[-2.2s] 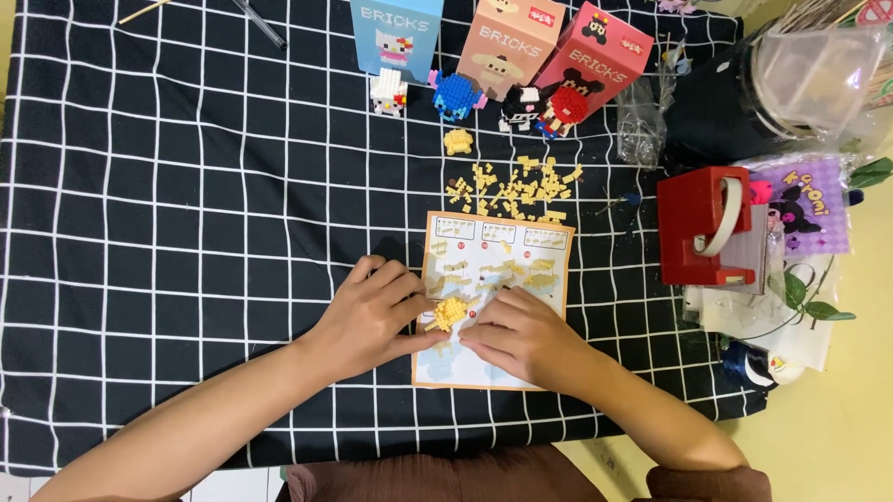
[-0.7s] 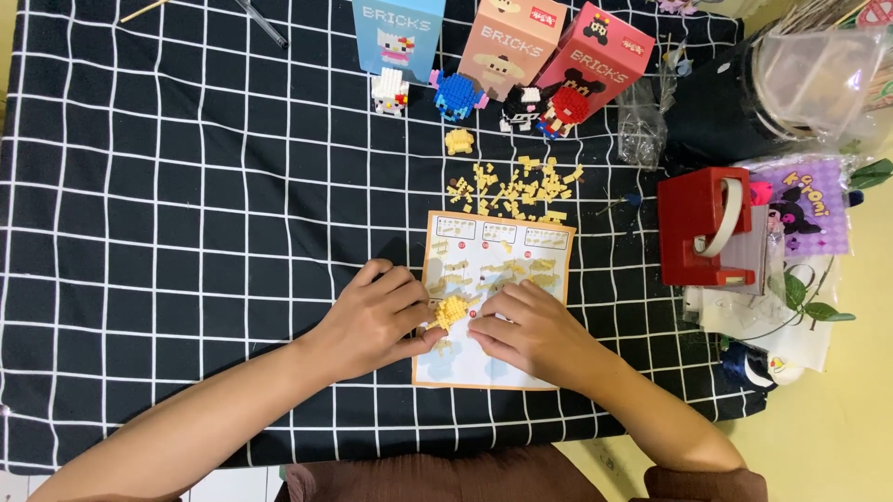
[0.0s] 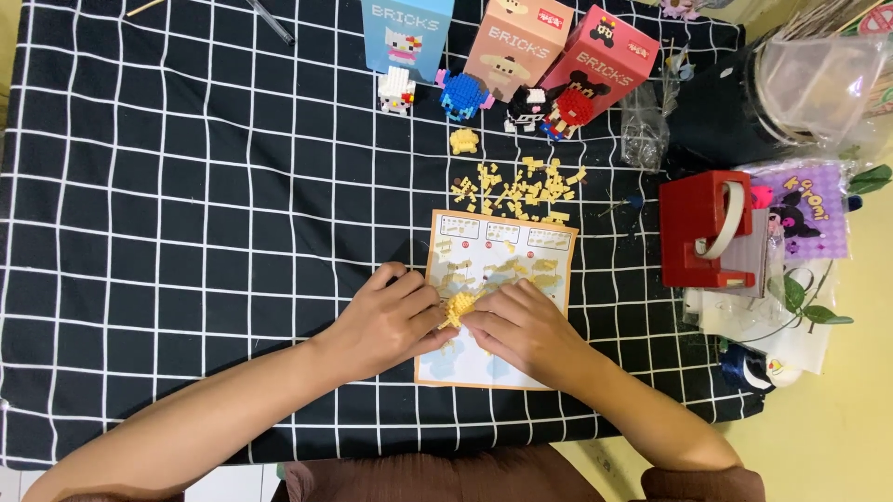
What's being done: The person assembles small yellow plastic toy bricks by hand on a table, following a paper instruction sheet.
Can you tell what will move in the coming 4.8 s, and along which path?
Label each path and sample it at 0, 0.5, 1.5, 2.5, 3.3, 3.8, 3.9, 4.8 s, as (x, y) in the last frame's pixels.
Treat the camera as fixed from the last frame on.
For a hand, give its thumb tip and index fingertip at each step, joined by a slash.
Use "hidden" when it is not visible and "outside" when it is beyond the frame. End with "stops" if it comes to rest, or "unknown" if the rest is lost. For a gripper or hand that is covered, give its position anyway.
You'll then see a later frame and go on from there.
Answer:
partly built yellow brick model: (459, 308) (459, 308) (460, 308) (461, 308) (457, 335) (458, 319) (459, 318) (462, 326)
left hand: (455, 326)/(437, 317) (453, 324)/(437, 317) (451, 323)/(435, 319) (453, 322)/(435, 317) (458, 342)/(472, 325) (464, 341)/(460, 303) (467, 341)/(463, 307) (468, 345)/(467, 314)
right hand: (469, 324)/(465, 325) (468, 323)/(465, 325) (470, 323)/(468, 327) (482, 322)/(483, 325) (470, 338)/(464, 334) (472, 332)/(469, 324) (473, 331)/(470, 320) (478, 333)/(475, 331)

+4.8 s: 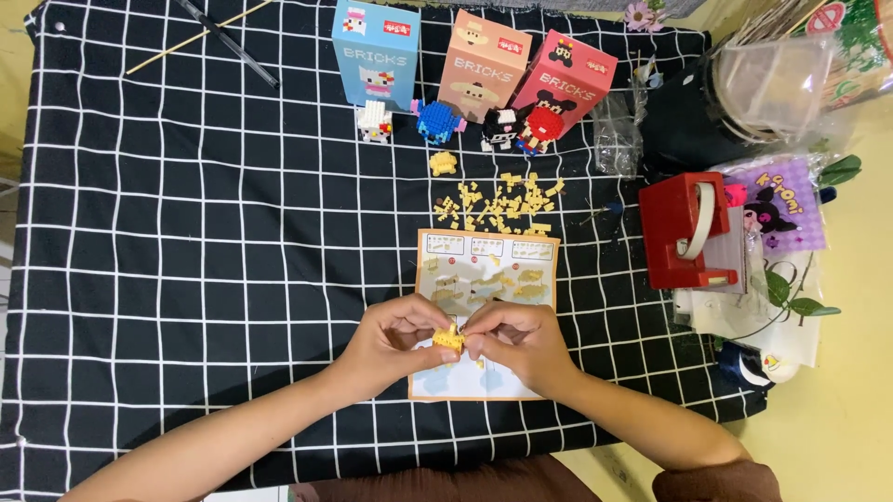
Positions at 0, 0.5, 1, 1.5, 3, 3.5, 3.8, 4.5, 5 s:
partly built yellow brick model: (448, 339) (443, 332) (449, 344) (453, 355) (453, 373) (447, 364) (444, 356) (450, 354) (444, 348)
left hand: (455, 357)/(452, 327) (453, 348)/(453, 321) (461, 354)/(468, 341) (454, 365)/(469, 353) (453, 380)/(462, 363) (431, 377)/(441, 369) (441, 386)/(444, 381) (442, 391)/(456, 378) (441, 393)/(455, 366)
right hand: (464, 346)/(461, 343) (469, 326)/(459, 317) (468, 343)/(457, 343) (464, 354)/(465, 349) (466, 360)/(462, 356) (472, 335)/(464, 329) (456, 382)/(441, 356) (459, 368)/(452, 358) (458, 364)/(448, 341)

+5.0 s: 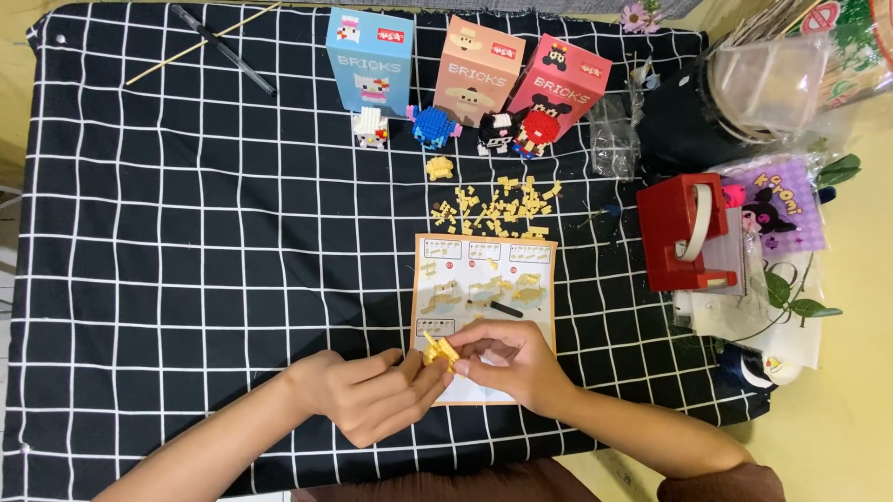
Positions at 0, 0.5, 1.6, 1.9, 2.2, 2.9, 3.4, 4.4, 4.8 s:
partly built yellow brick model: (440, 351) (441, 356) (449, 346) (450, 345) (449, 345) (448, 341) (455, 353) (451, 368) (455, 369)
left hand: (435, 397)/(449, 370) (437, 391)/(447, 376) (448, 368)/(446, 323) (451, 371)/(449, 333) (452, 370)/(452, 340) (444, 357)/(451, 332) (444, 378)/(448, 361) (443, 381)/(456, 362) (454, 385)/(457, 345)
right hand: (455, 368)/(445, 345) (452, 371)/(439, 342) (464, 362)/(460, 340) (461, 358)/(454, 342) (460, 351)/(457, 346) (454, 363)/(455, 340) (462, 354)/(463, 351) (458, 374)/(458, 362) (459, 375)/(460, 362)

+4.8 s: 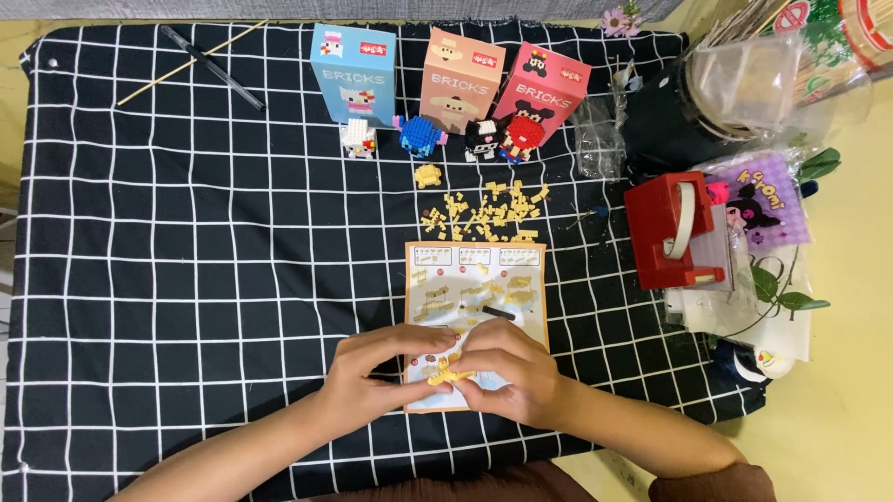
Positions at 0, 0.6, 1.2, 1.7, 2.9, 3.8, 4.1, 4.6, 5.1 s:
partly built yellow brick model: (446, 372) (442, 353) (439, 357) (438, 353) (437, 344) (435, 351) (434, 347) (428, 338) (428, 339)
orange-bordered paper instruction sheet: (476, 325) (476, 325) (476, 325) (476, 325) (476, 325) (476, 325) (476, 322) (464, 314) (461, 312)
left hand: (446, 389)/(447, 349) (440, 369)/(440, 344) (445, 375)/(443, 342) (445, 369)/(445, 339) (416, 370)/(427, 367) (419, 373)/(427, 359) (420, 371)/(422, 361) (398, 351)/(415, 345) (417, 361)/(411, 348)
right hand: (452, 379)/(451, 366) (459, 363)/(456, 340) (461, 367)/(460, 355) (460, 361)/(459, 350) (494, 327)/(491, 322) (493, 325)/(476, 316) (477, 378)/(474, 335) (483, 365)/(464, 318) (482, 316)/(454, 299)

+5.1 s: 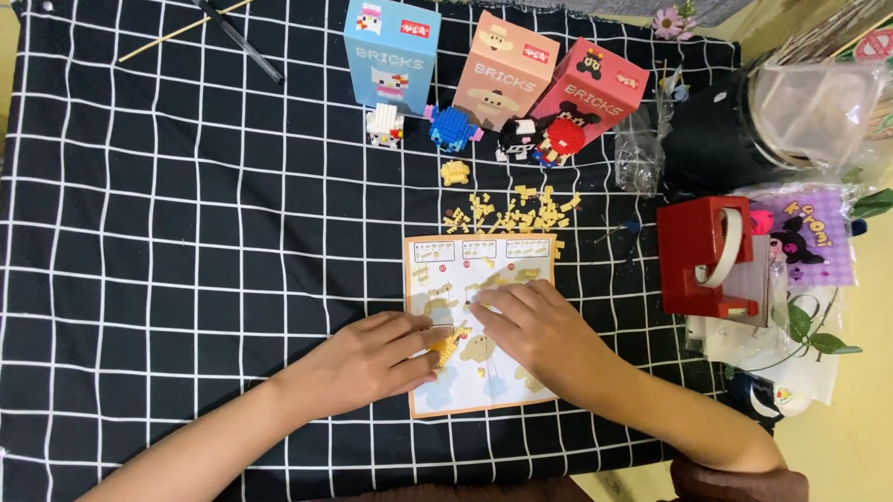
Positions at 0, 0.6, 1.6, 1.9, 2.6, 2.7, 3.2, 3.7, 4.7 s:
orange-bordered paper instruction sheet: (481, 323) (483, 321) (483, 321) (483, 321) (478, 318) (476, 317) (469, 311) stops
left hand: (433, 373)/(428, 360) (426, 365)/(434, 353) (430, 365)/(430, 350) (434, 371)/(429, 350) (434, 364)/(424, 350) (434, 362)/(424, 351) (435, 364)/(422, 351) (424, 408)/(398, 399) (429, 421)/(421, 386)
right hand: (502, 329)/(474, 309) (499, 318)/(483, 313) (489, 338)/(467, 322) (485, 336)/(469, 331) (502, 336)/(486, 336) (499, 335)/(486, 334) (492, 325)/(478, 322) stops

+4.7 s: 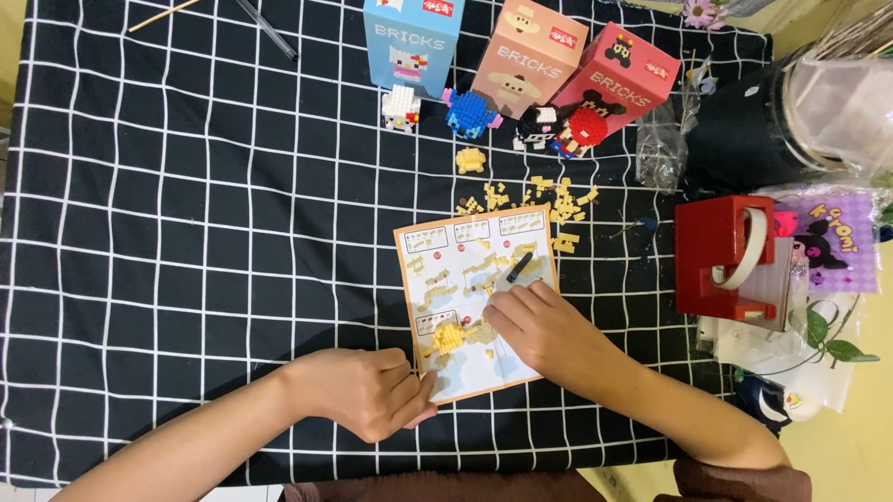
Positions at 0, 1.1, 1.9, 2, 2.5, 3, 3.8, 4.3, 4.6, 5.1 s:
left hand: (436, 412)/(429, 377) (447, 362)/(448, 319) (439, 351)/(436, 354) (437, 349)/(436, 350) (431, 349)/(425, 356) (435, 356)/(436, 355) stops
right hand: (500, 321)/(490, 313) (485, 346)/(471, 342) (470, 345)/(461, 338) (465, 347)/(462, 338) (462, 345)/(473, 352) (467, 346)/(461, 344) (465, 353)/(465, 350) (467, 357)/(467, 353) (472, 359)/(468, 351) (473, 358)/(464, 345)

